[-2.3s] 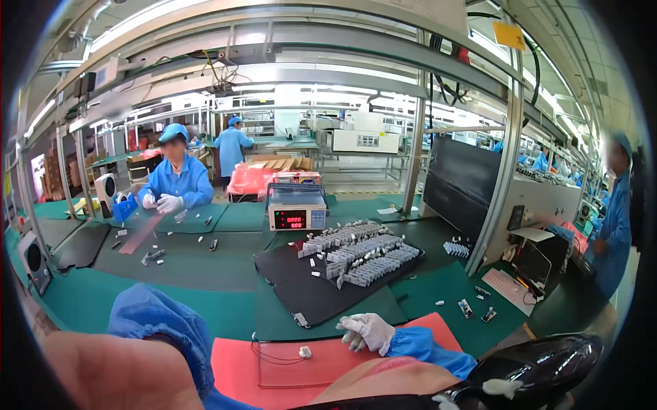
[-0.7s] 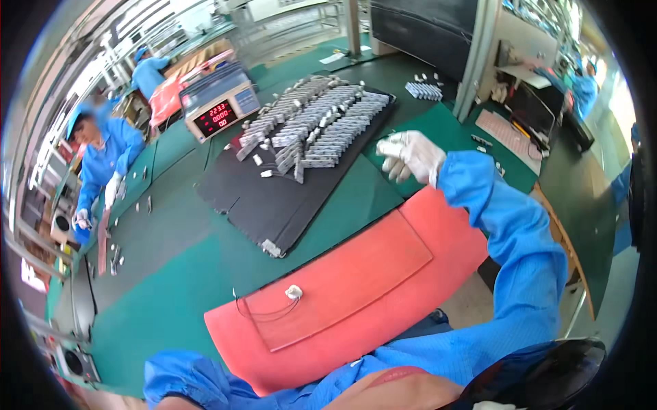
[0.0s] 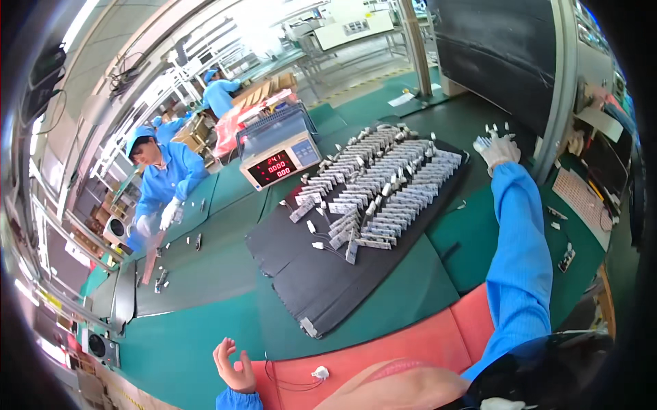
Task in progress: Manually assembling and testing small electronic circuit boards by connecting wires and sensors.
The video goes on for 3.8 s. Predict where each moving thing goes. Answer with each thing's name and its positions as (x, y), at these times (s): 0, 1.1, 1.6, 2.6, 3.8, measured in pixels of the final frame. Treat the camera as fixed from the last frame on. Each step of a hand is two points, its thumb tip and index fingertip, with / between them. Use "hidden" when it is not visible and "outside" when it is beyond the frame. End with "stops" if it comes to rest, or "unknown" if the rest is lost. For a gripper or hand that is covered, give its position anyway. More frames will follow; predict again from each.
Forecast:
stack of small LED circuit boards: (487, 145) (327, 316) (322, 327) stops
small LED circuit board with wires: hidden hidden (350, 342) (361, 349) (278, 308)
left hand: (239, 353)/(222, 338) (259, 356)/(250, 344) (312, 332)/(317, 326) (321, 370)/(318, 361) (248, 327)/(249, 322)
right hand: (478, 145)/(496, 133) (337, 318)/(323, 288) (353, 347)/(349, 340) (372, 333)/(372, 330) (357, 311)/(348, 304)

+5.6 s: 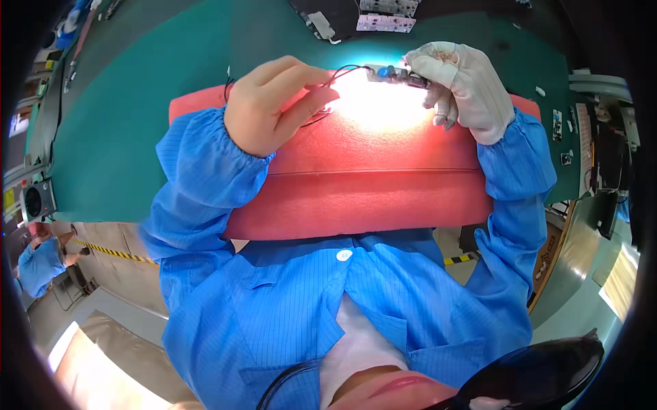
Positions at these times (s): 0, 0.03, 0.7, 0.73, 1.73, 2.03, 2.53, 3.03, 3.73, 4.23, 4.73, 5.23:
small LED circuit board with wires: (396, 76) (393, 74) (393, 56) (393, 52) outside outside outside outside outside hidden hidden hidden
small LED circuit board with wires: (385, 24) (385, 24) (385, 24) (385, 24) (396, 65) (390, 41) (395, 48) (388, 60) (359, 40) hidden hidden hidden
small LED circuit board with wires: hidden hidden hidden hidden hidden hidden hidden hidden hidden outside (405, 75) (402, 37)
left hand: (329, 97)/(325, 80) (328, 97)/(325, 80) (322, 95)/(322, 77) (324, 98)/(323, 81) (322, 90)/(327, 77) (333, 89)/(328, 81) (342, 100)/(322, 89) (322, 93)/(320, 84) (328, 101)/(320, 89) (224, 21)/outside (321, 88)/(332, 74) (324, 86)/(327, 75)
right hand: (425, 55)/(412, 58) (423, 56)/(412, 59) (427, 58)/(416, 57) (429, 49)/(416, 49) (429, 71)/(405, 50) (426, 69)/(397, 44) (432, 60)/(415, 44) (423, 47)/(409, 51) (435, 8)/outside outside (440, 55)/(411, 54) (439, 56)/(406, 50)

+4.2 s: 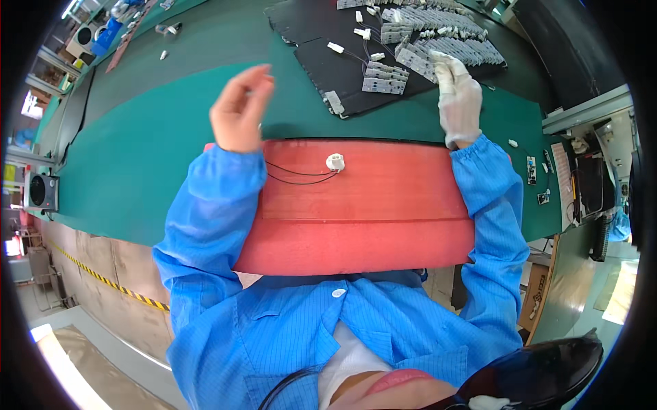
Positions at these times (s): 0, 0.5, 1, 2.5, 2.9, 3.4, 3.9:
small LED circuit board with wires: (416, 60) (386, 141) (386, 117) (378, 127) (372, 138) (203, 18) (203, 18)
left hand: (260, 86)/(248, 63) (330, 151)/(339, 140) (333, 149)/(336, 140) (327, 154)/(333, 142) (334, 164)/(332, 150) (396, 221)/(445, 256) (495, 338)/(484, 378)
right hand: (435, 66)/(434, 56) (418, 124)/(397, 124) (417, 125)/(394, 121) (410, 124)/(402, 127) (404, 112)/(410, 89) (386, 93)/(387, 70) (389, 100)/(393, 73)

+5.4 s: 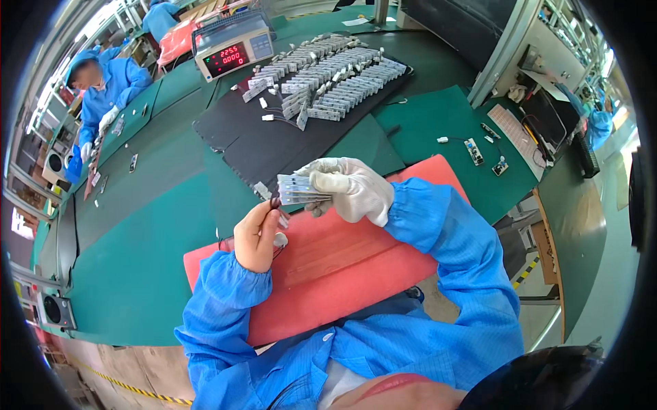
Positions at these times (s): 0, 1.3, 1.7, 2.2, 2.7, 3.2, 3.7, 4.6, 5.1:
stack of small LED circuit boards: (304, 189) (358, 234) (360, 213) (346, 213) (339, 185) (311, 188) (316, 194) (322, 205) (360, 203)
small LED circuit board with wires: hidden (278, 232) (278, 224) (268, 224) (266, 233) (144, 194) (144, 194) (144, 194) hidden
small LED circuit board with wires: hidden hidden hidden hidden hidden (310, 183) (311, 190) (318, 196) (320, 199)
left hand: (274, 216)/(279, 199) (276, 240)/(276, 232) (276, 234)/(278, 222) (267, 234)/(268, 222) (234, 212)/(241, 212) (284, 226)/(285, 215) (275, 228)/(273, 222) (274, 229)/(272, 223) (280, 238)/(273, 233)
right hand: (314, 181)/(297, 185) (334, 211)/(331, 200) (338, 207)/(335, 190) (320, 186)/(327, 192) (336, 165)/(326, 173) (324, 172)/(305, 165) (327, 186)/(316, 180) (327, 200)/(312, 183) (350, 200)/(336, 182)

